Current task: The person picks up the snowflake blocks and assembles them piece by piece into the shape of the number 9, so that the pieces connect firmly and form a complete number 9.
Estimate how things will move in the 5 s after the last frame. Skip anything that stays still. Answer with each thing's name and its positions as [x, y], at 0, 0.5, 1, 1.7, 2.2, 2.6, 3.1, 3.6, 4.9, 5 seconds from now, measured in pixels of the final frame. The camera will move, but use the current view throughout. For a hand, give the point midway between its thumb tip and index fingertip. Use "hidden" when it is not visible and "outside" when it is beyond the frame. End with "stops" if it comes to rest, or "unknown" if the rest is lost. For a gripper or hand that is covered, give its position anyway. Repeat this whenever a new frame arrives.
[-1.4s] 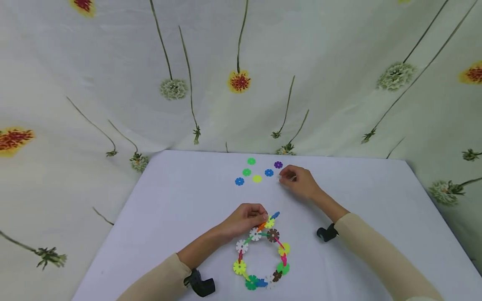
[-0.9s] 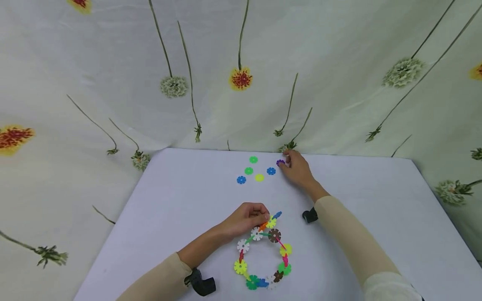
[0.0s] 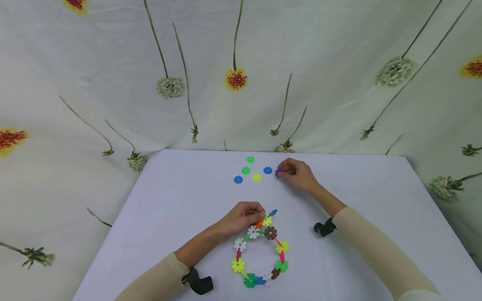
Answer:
purple snowflake block: [279, 172] [281, 197] [281, 206] [278, 208] [272, 212] stops
blue snowflake block: [267, 171] [267, 171] [267, 171] [267, 171] [267, 171] [267, 171] [267, 171] [267, 170] [277, 201] [277, 201]
right hand: [269, 171] [272, 194] [271, 201] [269, 205] [265, 204] [267, 185] [260, 167] [259, 168] [270, 197] [270, 198]

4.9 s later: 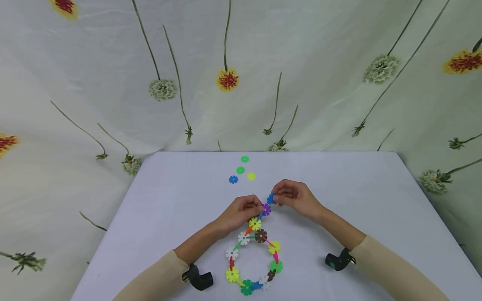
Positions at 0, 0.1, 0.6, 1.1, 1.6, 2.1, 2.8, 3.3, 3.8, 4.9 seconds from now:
yellow snowflake block: [251, 176] [251, 176] [251, 176] [251, 176] [251, 176] [251, 176] [251, 176] [257, 179] [267, 190] [271, 196]
right hand: [264, 195] [265, 197] [266, 200] [264, 204] [263, 196] [248, 180] [241, 177] [248, 177] [258, 187] [262, 192]

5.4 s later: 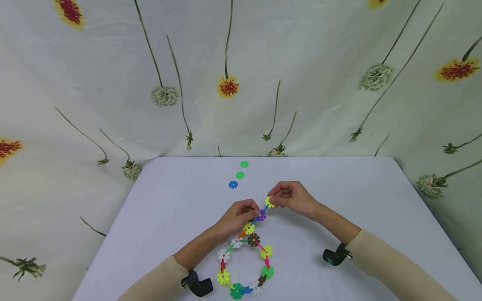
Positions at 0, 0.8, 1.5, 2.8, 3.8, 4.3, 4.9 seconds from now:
multicolored snowflake block ring assembly: [254, 240] [242, 241] [234, 239] [228, 237] stops
purple snowflake block: [261, 215] [253, 217] [241, 214] [231, 211] [234, 210] stops
blue snowflake block: [265, 208] [258, 210] [246, 207] [235, 203] [238, 203] stops
yellow snowflake block: [270, 201] [263, 205] [252, 201] [240, 196] [243, 196] stops
blue snowflake block: [233, 184] [233, 184] [233, 184] [237, 184] [252, 195] stops
left hand: [250, 213] [247, 209] [240, 202] [227, 198] [230, 196] stops
right hand: [260, 198] [254, 200] [243, 187] [230, 182] [246, 195] stops

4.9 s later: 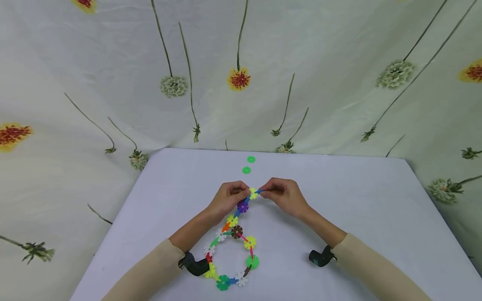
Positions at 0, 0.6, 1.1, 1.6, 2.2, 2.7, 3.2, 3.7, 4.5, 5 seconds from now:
purple snowflake block: [242, 206] [237, 204] [234, 206] [233, 206] [233, 207] [233, 206] [235, 207] [236, 209] [235, 209] [232, 211]
blue snowflake block: [248, 200] [242, 198] [239, 199] [237, 199] [238, 199] [237, 199] [240, 200] [240, 201] [239, 203] [237, 204]
yellow snowflake block: [253, 193] [247, 191] [244, 192] [242, 192] [242, 193] [242, 192] [245, 193] [247, 195] [244, 197] [242, 197]
blue snowflake block: [260, 191] [254, 188] [251, 190] [249, 190] [250, 190] [249, 189] [252, 191] [253, 194] [252, 195] [249, 196]
green snowflake block: [246, 170] [246, 170] [246, 170] [246, 169] [249, 174] [264, 187] [262, 189] [262, 193] [260, 194] [256, 194]
left hand: [240, 192] [235, 190] [231, 191] [229, 192] [230, 193] [230, 193] [232, 193] [234, 195] [233, 196] [230, 197]
right hand: [251, 193] [251, 187] [243, 174] [236, 170] [241, 172] [256, 184] [253, 186] [252, 190] [254, 182] [248, 174]

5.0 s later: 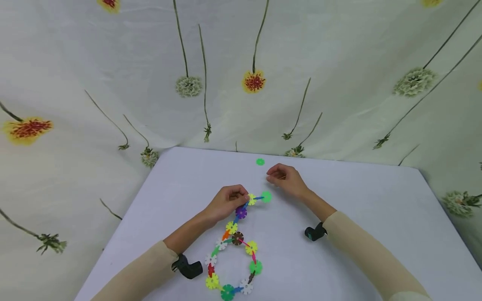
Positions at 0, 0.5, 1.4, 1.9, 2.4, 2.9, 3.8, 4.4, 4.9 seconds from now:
multicolored snowflake block ring assembly: [238, 238] [237, 239] [236, 240] [238, 238] [240, 237] [240, 237] [246, 239] [253, 239] [257, 235]
purple snowflake block: [241, 212] [240, 212] [238, 213] [240, 212] [243, 212] [245, 213] [254, 213] [263, 215] [269, 213]
blue snowflake block: [246, 206] [245, 206] [243, 206] [245, 206] [248, 206] [250, 206] [260, 207] [268, 208] [276, 208]
yellow snowflake block: [252, 199] [251, 199] [248, 200] [250, 199] [254, 199] [256, 200] [266, 201] [274, 203] [282, 204]
blue snowflake block: [259, 198] [258, 197] [256, 198] [257, 198] [261, 198] [263, 199] [272, 201] hidden hidden
green snowflake block: [267, 196] [265, 196] [264, 198] [265, 196] [269, 196] [270, 198] [280, 202] [291, 202] hidden
green snowflake block: [260, 162] [261, 160] [268, 168] [274, 190] [278, 194] [278, 197] hidden hidden [299, 211]
left hand: [239, 199] [239, 199] [236, 199] [238, 199] [242, 198] [244, 199] [253, 200] [232, 217] [232, 227]
right hand: [258, 176] [253, 161] [258, 166] [267, 188] [272, 195] [272, 199] [266, 196] [268, 202] [275, 202]

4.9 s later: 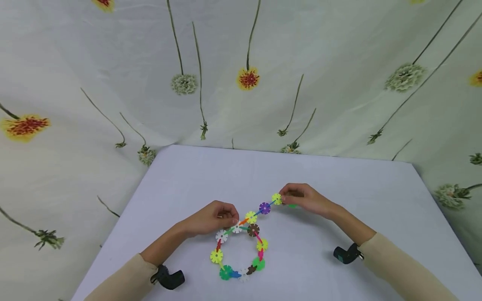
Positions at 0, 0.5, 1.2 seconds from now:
multicolored snowflake block ring assembly: [253, 230] [266, 226] [290, 197]
purple snowflake block: [264, 208] [283, 207] [311, 204]
blue snowflake block: [271, 203] [290, 207] [319, 212]
yellow snowflake block: [277, 199] [295, 207] [324, 219]
green snowflake block: [294, 206] [313, 223] [327, 250]
left hand: [228, 222] [245, 213] [234, 180]
right hand: [270, 198] [260, 212] [290, 192]

